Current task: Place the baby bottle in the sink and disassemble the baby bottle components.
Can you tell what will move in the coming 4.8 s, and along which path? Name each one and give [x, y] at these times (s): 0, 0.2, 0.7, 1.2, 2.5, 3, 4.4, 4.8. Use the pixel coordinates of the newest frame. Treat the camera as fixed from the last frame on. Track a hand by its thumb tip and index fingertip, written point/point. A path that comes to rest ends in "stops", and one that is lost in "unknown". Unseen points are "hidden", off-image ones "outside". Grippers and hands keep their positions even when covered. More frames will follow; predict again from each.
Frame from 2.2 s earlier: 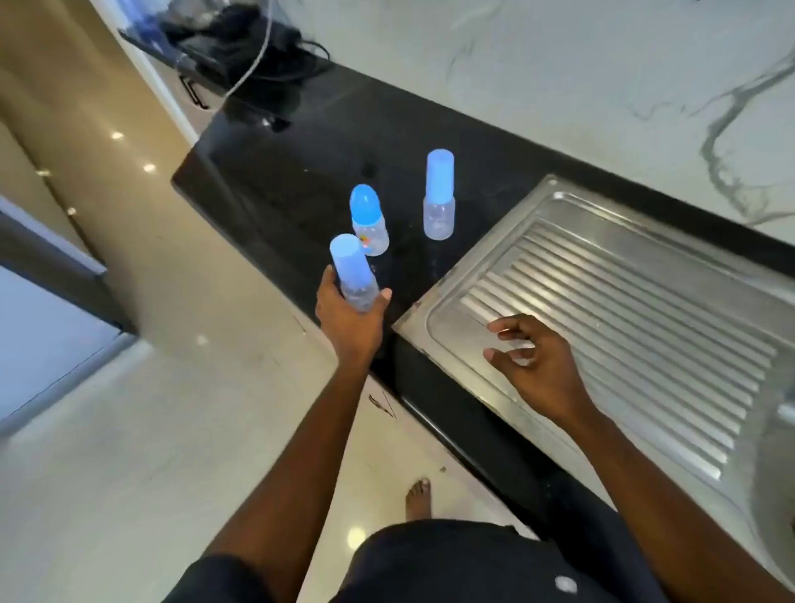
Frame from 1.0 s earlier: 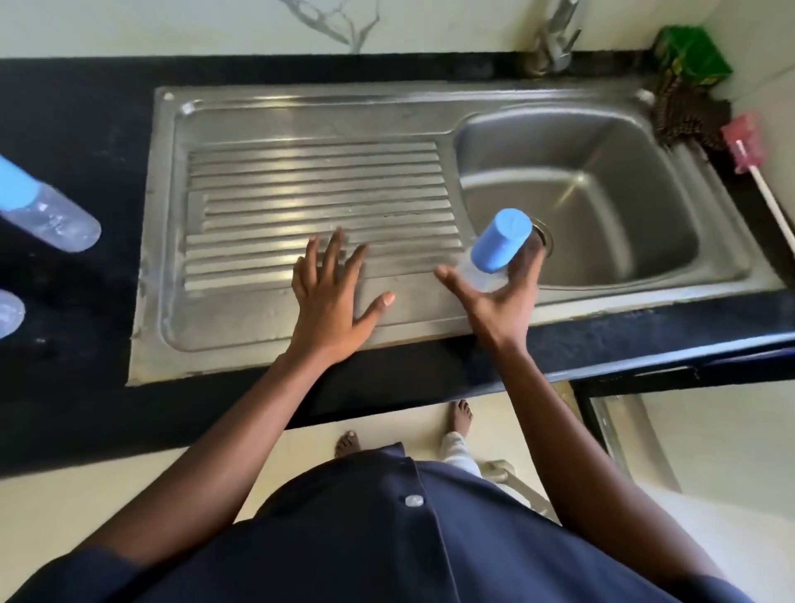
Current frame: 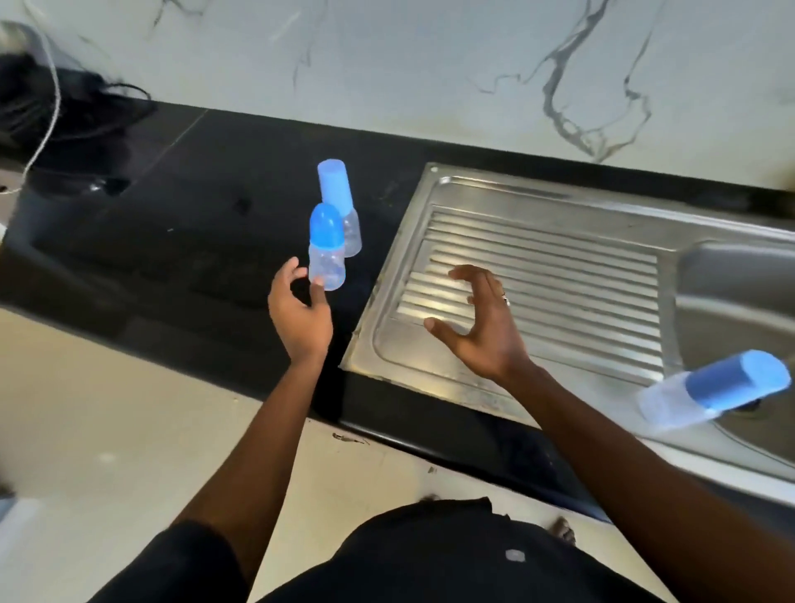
printed clear baby bottle: [327, 265] [357, 265] [436, 251] [589, 401] [592, 392] stops
clear baby bottle: [349, 233] [349, 233] [349, 233] [349, 233] [515, 162] outside outside outside
tall light blue bottle cap: [334, 184] [334, 184] [334, 184] [334, 184] [534, 75] outside outside outside
domed blue bottle cap: [327, 224] [392, 239] [424, 209] [623, 372] hidden [702, 390] hidden hidden
left hand: [322, 282]/[292, 264] [369, 288]/[326, 252] [413, 288]/[418, 264] [555, 402]/[576, 366] [528, 171]/[517, 133] outside outside outside
right hand: [425, 320]/[449, 271] [391, 294]/[435, 243] [420, 256]/[434, 242] [569, 393]/[629, 380] [533, 92]/[541, 118] outside outside outside

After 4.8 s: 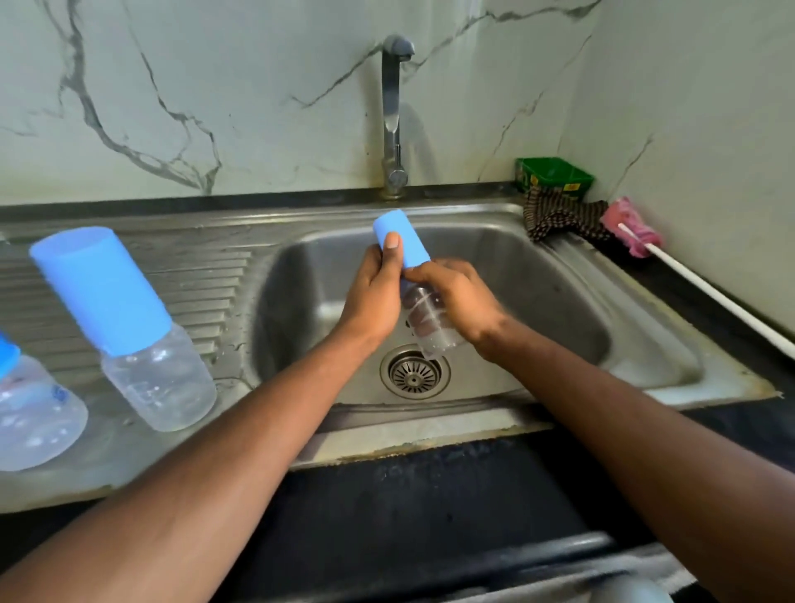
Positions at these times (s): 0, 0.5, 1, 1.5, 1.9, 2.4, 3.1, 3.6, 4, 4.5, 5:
clear baby bottle: [429, 320] [441, 296] [448, 296] [435, 273] [399, 265] [392, 308] [389, 328] [413, 339] [412, 372] [433, 383] [433, 383]
tall light blue bottle cap: [401, 237] [395, 235] [371, 259] [421, 362] stops
light blue screw ring: hidden hidden [421, 257] [410, 219] [390, 245] [371, 270] [366, 291] [375, 293] [387, 287] [403, 280] [420, 255]
clear silicone nipple: hidden hidden [394, 245] [382, 199] [349, 220] [345, 243] [341, 267] [361, 261] [383, 291] [404, 263] [428, 230]
left hand: [389, 236]/[407, 247] [410, 221]/[407, 231] [397, 272]/[380, 267] [427, 196]/[441, 225] [407, 214]/[401, 232] [386, 222]/[392, 263] [380, 231]/[381, 281] [397, 254]/[385, 283] [400, 319]/[387, 302] [406, 280]/[403, 242] [417, 251]/[392, 222]
right hand: [406, 275]/[405, 292] [404, 271]/[412, 283] [399, 269]/[415, 262] [403, 260]/[392, 281] [377, 288]/[399, 250] [371, 294]/[366, 307] [381, 307]/[370, 326] [373, 337]/[394, 334] [421, 389]/[424, 351] [399, 255]/[399, 249] [417, 254]/[418, 238]

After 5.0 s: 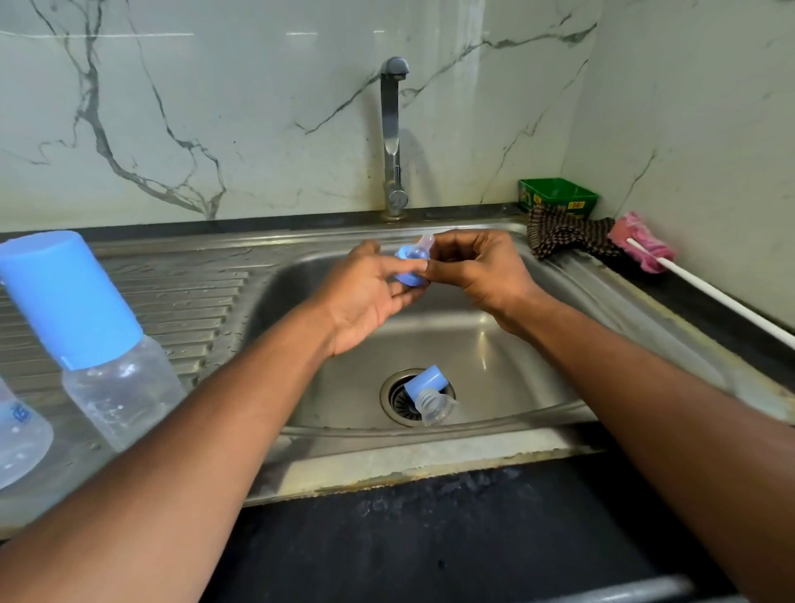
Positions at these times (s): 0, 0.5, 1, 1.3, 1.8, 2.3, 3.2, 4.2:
clear baby bottle: [125, 394] [125, 394] [125, 394] [125, 394] [125, 394] [125, 394] [431, 287] [421, 307]
tall light blue bottle cap: [67, 298] [67, 298] [67, 298] [67, 298] [67, 298] [67, 298] [363, 217] [355, 383]
light blue screw ring: [411, 264] [407, 275] [409, 290] [393, 294] [378, 406] stops
clear silicone nipple: [425, 244] [427, 252] [430, 270] [420, 291] hidden hidden hidden hidden
left hand: [413, 265]/[390, 238] [411, 255]/[432, 268] [412, 273]/[423, 282] [390, 276]/[404, 286] [388, 373]/[374, 344] [196, 284]/[303, 263] [367, 223]/[360, 195] [403, 269]/[409, 272]
right hand: [414, 268]/[415, 253] [424, 261]/[419, 265] [420, 278]/[421, 279] [419, 297]/[414, 293] [448, 373]/[433, 348] [213, 409]/[216, 321] [391, 277]/[392, 294] [396, 255]/[383, 307]

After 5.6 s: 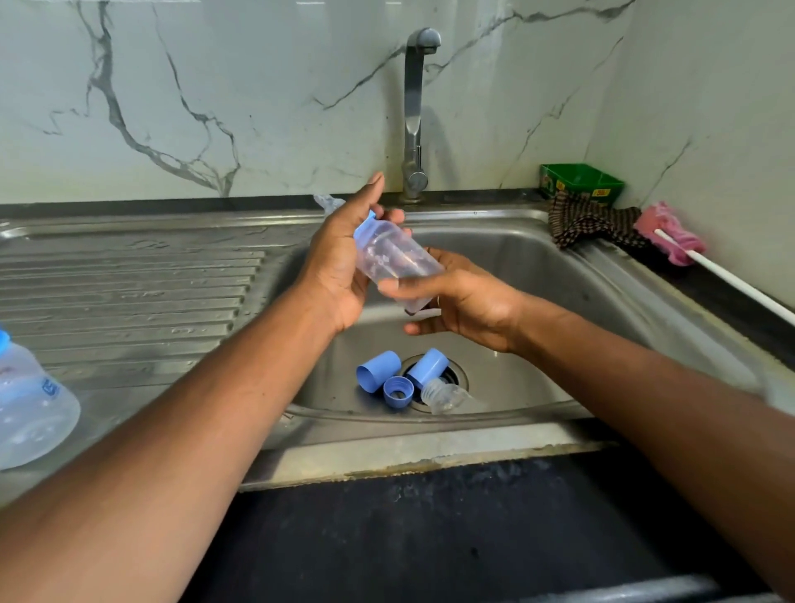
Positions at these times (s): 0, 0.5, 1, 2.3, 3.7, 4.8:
clear baby bottle: [400, 261] [414, 336] hidden [383, 395] stops
light blue screw ring: [363, 228] [361, 248] [388, 272] [409, 272] [389, 297] [410, 349]
clear silicone nipple: [329, 203] [357, 228] [393, 255] [420, 258] [420, 275] hidden
left hand: [388, 184]/[383, 216] [414, 237]/[392, 250] [434, 268]/[408, 285] [432, 293]/[410, 266] [417, 327]/[387, 307] [223, 316]/[264, 264]
right hand: [384, 270]/[375, 272] [425, 375]/[430, 323] [426, 290]/[414, 281] [413, 261]/[421, 274] [424, 266]/[437, 280] [268, 334]/[253, 306]

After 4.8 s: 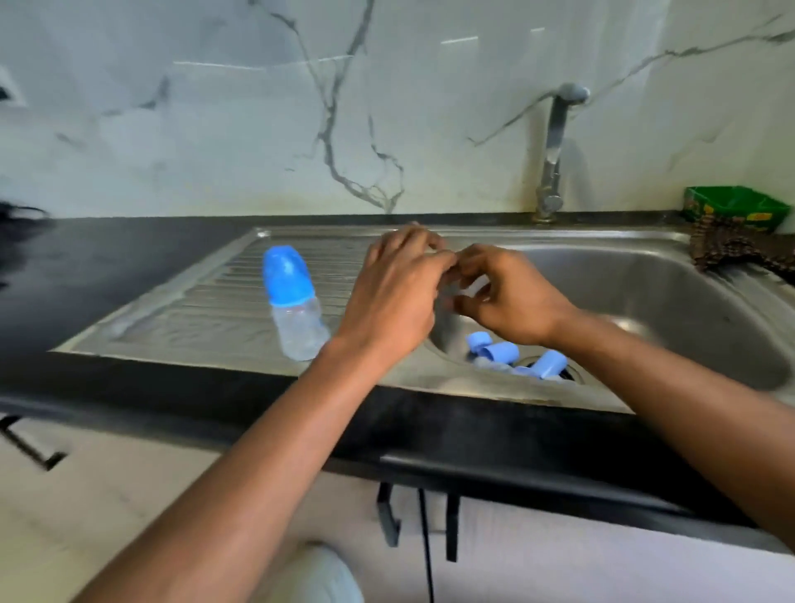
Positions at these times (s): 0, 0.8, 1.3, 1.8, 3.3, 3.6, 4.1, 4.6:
printed clear baby bottle: [301, 329] [525, 271] [604, 301] [604, 302] [556, 294] [531, 281] [535, 285] [537, 287]
domed blue bottle cap: [286, 274] [496, 214] [557, 262] [520, 287] [593, 350] stops
bright blue screw ring: hidden hidden [578, 266] [571, 284] [537, 253] [524, 255] [510, 252] [508, 259]
left hand: [425, 288]/[452, 258] [532, 235]/[486, 194] [569, 240]/[572, 237] [530, 247]/[517, 282] [573, 225]/[538, 238] [539, 235]/[522, 239] [506, 219]/[502, 237] [499, 222]/[502, 243]
right hand: [447, 304]/[439, 285] [495, 266]/[499, 232] [562, 278]/[577, 287] [558, 300]/[567, 290] [535, 300]/[529, 310] [516, 309]/[532, 266] [525, 265]/[513, 279] [522, 314]/[520, 296]

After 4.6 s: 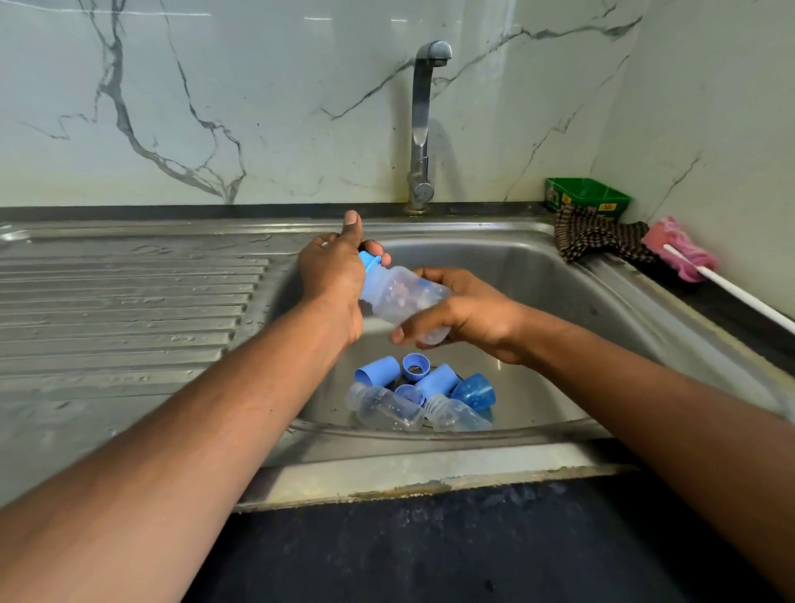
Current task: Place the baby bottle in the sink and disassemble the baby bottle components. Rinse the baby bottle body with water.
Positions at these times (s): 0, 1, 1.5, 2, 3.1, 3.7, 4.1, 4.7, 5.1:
printed clear baby bottle: [407, 300] [445, 365] stops
bright blue screw ring: [369, 264] [411, 331] [420, 284] [428, 284] [379, 329] [329, 392] stops
clear silicone nipple: hidden [423, 295] [446, 270] [449, 266] [476, 346] [498, 388] [513, 418] stops
left hand: [355, 213]/[360, 242] [441, 330]/[418, 268] [412, 262]/[431, 269] [423, 256]/[440, 269] [389, 352]/[396, 334] [397, 354]/[384, 344] [424, 225]/[411, 210] [432, 164]/[426, 175] [433, 182]/[427, 194]
right hand: [392, 338]/[390, 309] [413, 301]/[413, 298] [433, 270]/[432, 270] [438, 269]/[437, 272] [472, 364]/[481, 356] [460, 358]/[456, 331] [472, 244]/[465, 215] [458, 251]/[454, 227] [435, 279]/[433, 276]

